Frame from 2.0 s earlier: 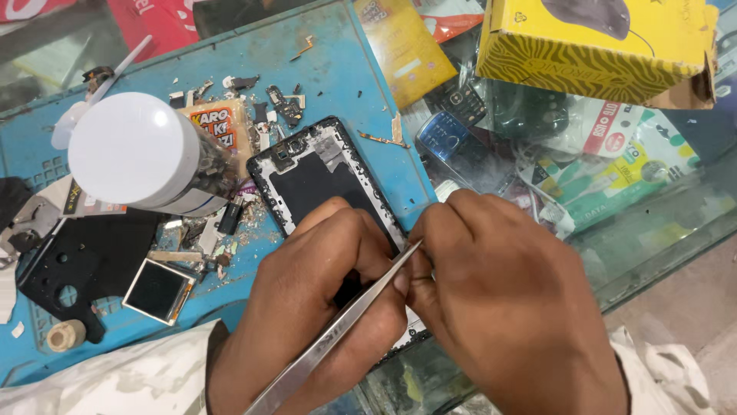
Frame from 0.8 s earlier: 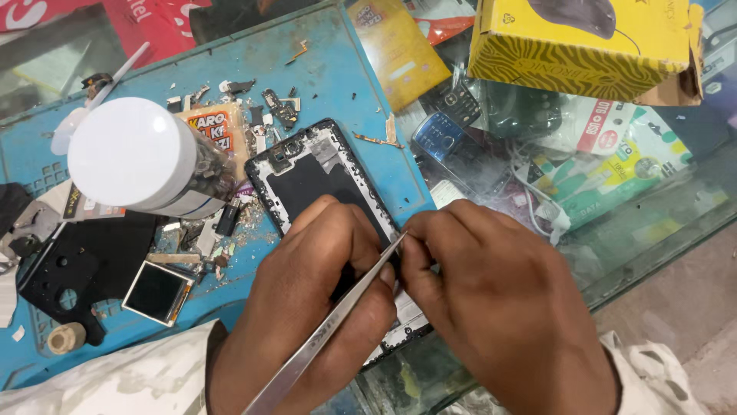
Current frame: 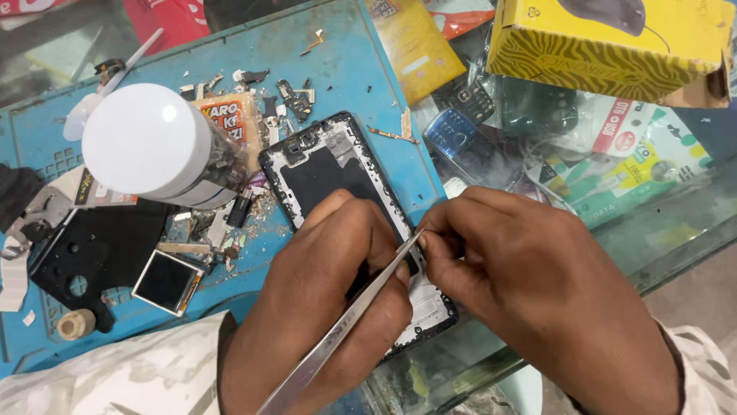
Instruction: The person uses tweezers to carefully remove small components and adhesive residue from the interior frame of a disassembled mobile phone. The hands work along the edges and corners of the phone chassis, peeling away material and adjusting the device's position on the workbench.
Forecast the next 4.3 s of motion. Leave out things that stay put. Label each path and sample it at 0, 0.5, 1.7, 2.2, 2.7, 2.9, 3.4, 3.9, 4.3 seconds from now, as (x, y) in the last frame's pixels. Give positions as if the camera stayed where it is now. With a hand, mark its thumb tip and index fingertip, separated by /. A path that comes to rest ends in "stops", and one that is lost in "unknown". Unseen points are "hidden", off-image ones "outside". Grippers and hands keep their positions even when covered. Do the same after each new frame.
metal tweezers: (336, 331) (333, 335) (332, 345) (339, 352) (347, 362) (360, 365) (346, 358) (341, 344) (339, 339)
left hand: (396, 292)/(379, 276) (393, 290)/(377, 274) (414, 315)/(399, 292) (421, 328)/(406, 300) (419, 329)/(407, 309) (427, 332)/(400, 312) (447, 314)/(406, 307) (441, 311)/(408, 298) (438, 295)/(407, 288)
right hand: (431, 259)/(438, 245) (454, 255)/(445, 229) (458, 337)/(460, 306) (460, 335)/(461, 308) (457, 330)/(458, 303) (457, 338)/(459, 312) (455, 331)/(454, 302) stops

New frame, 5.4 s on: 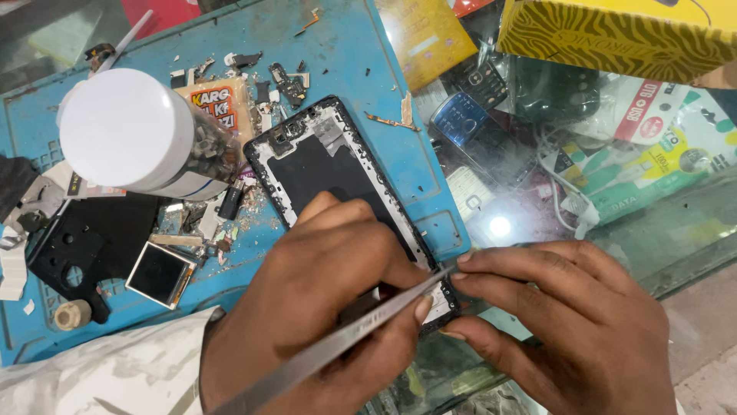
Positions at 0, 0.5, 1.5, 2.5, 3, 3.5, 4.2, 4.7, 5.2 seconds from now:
metal tweezers: (334, 344) (305, 326) (367, 351) (361, 346) (366, 361) (364, 372) (367, 352) (356, 349) (327, 340)
left hand: (411, 313)/(414, 294) (377, 312)/(382, 292) (417, 352)/(392, 328) (416, 344)/(391, 325) (427, 340)/(399, 324) (414, 331)/(389, 313) (426, 340)/(400, 316) (412, 310)/(395, 291) (392, 312)/(383, 296)
right hand: (453, 324)/(470, 281) (455, 325)/(469, 272) (457, 324)/(469, 298) (457, 328)/(464, 298) (460, 329)/(466, 299) (459, 322)/(466, 296) (455, 321)/(462, 296) (457, 326)/(467, 299) (460, 271)/(460, 248)

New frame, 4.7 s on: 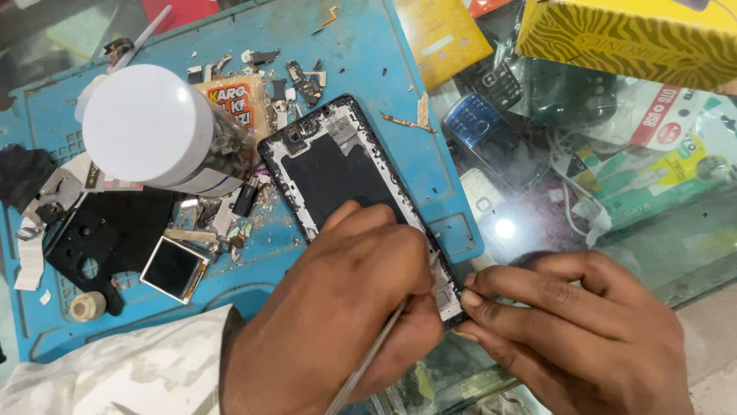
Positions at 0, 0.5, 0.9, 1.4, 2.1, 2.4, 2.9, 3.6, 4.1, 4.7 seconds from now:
metal tweezers: (372, 350) (345, 341) (343, 340) (348, 352) (355, 351) (355, 349) (360, 346) stops
left hand: (428, 313)/(412, 293) (410, 313)/(401, 297) (409, 315)/(400, 297) (415, 312)/(397, 300) (420, 324)/(401, 310) (421, 328)/(400, 311) (416, 331)/(394, 314) (417, 327)/(400, 307) (417, 322)/(403, 308) (417, 318)/(401, 303)
right hand: (469, 329)/(479, 302) (473, 273)/(473, 251) (467, 276)/(493, 265) (471, 279)/(474, 257) (469, 277)/(479, 256) (458, 280)/(491, 264) (445, 285)/(484, 271) (488, 289)/(473, 245) (508, 292)/(462, 251) (515, 296)/(459, 248)

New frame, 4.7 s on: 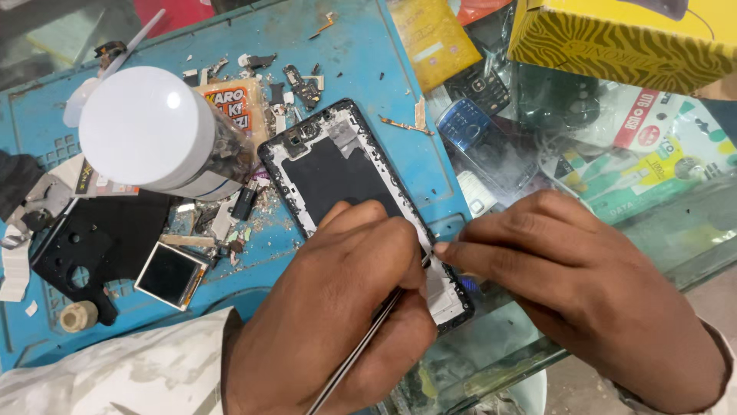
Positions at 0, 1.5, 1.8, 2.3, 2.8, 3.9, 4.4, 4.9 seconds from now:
left hand: (415, 314)/(399, 300) (414, 321)/(401, 302) (420, 331)/(402, 311) (419, 337)/(401, 310) (422, 332)/(396, 310) (418, 328)/(398, 309) (417, 334)/(399, 309) (421, 334)/(397, 314)
right hand: (507, 292)/(453, 246) (487, 311)/(463, 253) (511, 311)/(464, 269) (473, 285)/(468, 257) (458, 280)/(477, 275) (485, 266)/(500, 241) (466, 284)/(478, 263) (463, 278)/(476, 261)

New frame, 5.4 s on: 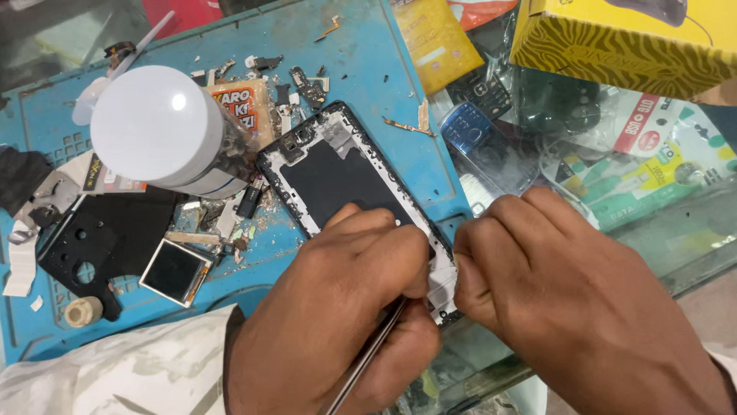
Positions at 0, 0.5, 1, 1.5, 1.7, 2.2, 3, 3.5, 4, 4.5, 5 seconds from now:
metal tweezers: (372, 349) (373, 350) (373, 352) (374, 350) (379, 344) (368, 332) (384, 333) (363, 336) (376, 329) (381, 326) (391, 333)
disassembled phone chassis: (371, 219) (369, 216) (367, 216) (367, 216) (368, 216) (381, 230) (376, 237) stops
left hand: (415, 326)/(396, 305) (417, 333)/(389, 315) (419, 341)/(391, 317) (423, 341)/(404, 315) (421, 304)/(403, 286) (433, 316)/(407, 301) (437, 300)/(418, 289) (430, 294)/(411, 285) (433, 296)/(414, 280) (440, 295)/(425, 279) (439, 319)/(419, 298)
right hand: (466, 284)/(487, 263) (468, 275)/(478, 248) (478, 249)/(498, 224) (475, 302)/(492, 256) (466, 340)/(467, 293) (456, 350)/(462, 308) (460, 339)/(466, 307) (463, 340)/(469, 312) (462, 341)/(467, 313) (459, 343)/(468, 310) (457, 345)/(467, 308)

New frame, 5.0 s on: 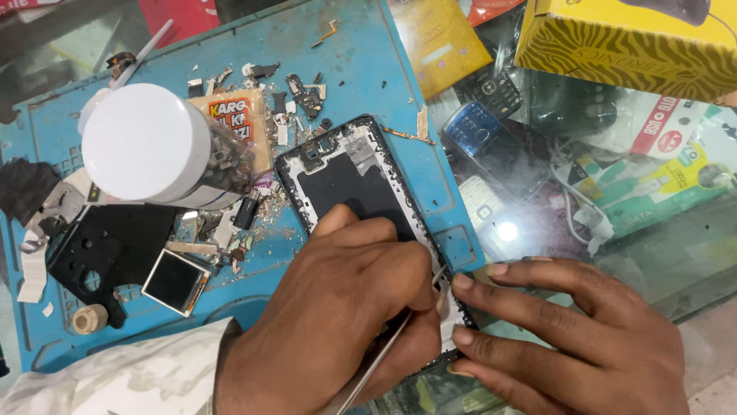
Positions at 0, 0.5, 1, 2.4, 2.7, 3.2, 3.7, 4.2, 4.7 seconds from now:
metal tweezers: (381, 353) (379, 345) (380, 348) (383, 356) (370, 362) (269, 373) (343, 404) outside hidden
left hand: (433, 338)/(409, 318) (432, 321)/(411, 308) (444, 326)/(413, 306) (428, 343)/(401, 328) (438, 340)/(412, 328) (304, 354)/(227, 409) outside outside (343, 399)/(382, 407)
right hand: (455, 362)/(464, 324) (454, 361)/(463, 323) (449, 355)/(466, 326) (454, 364)/(468, 324) (455, 355)/(473, 327) (460, 369)/(470, 307) (520, 373)/(523, 327) (502, 353)/(504, 317) (500, 350)/(498, 316)

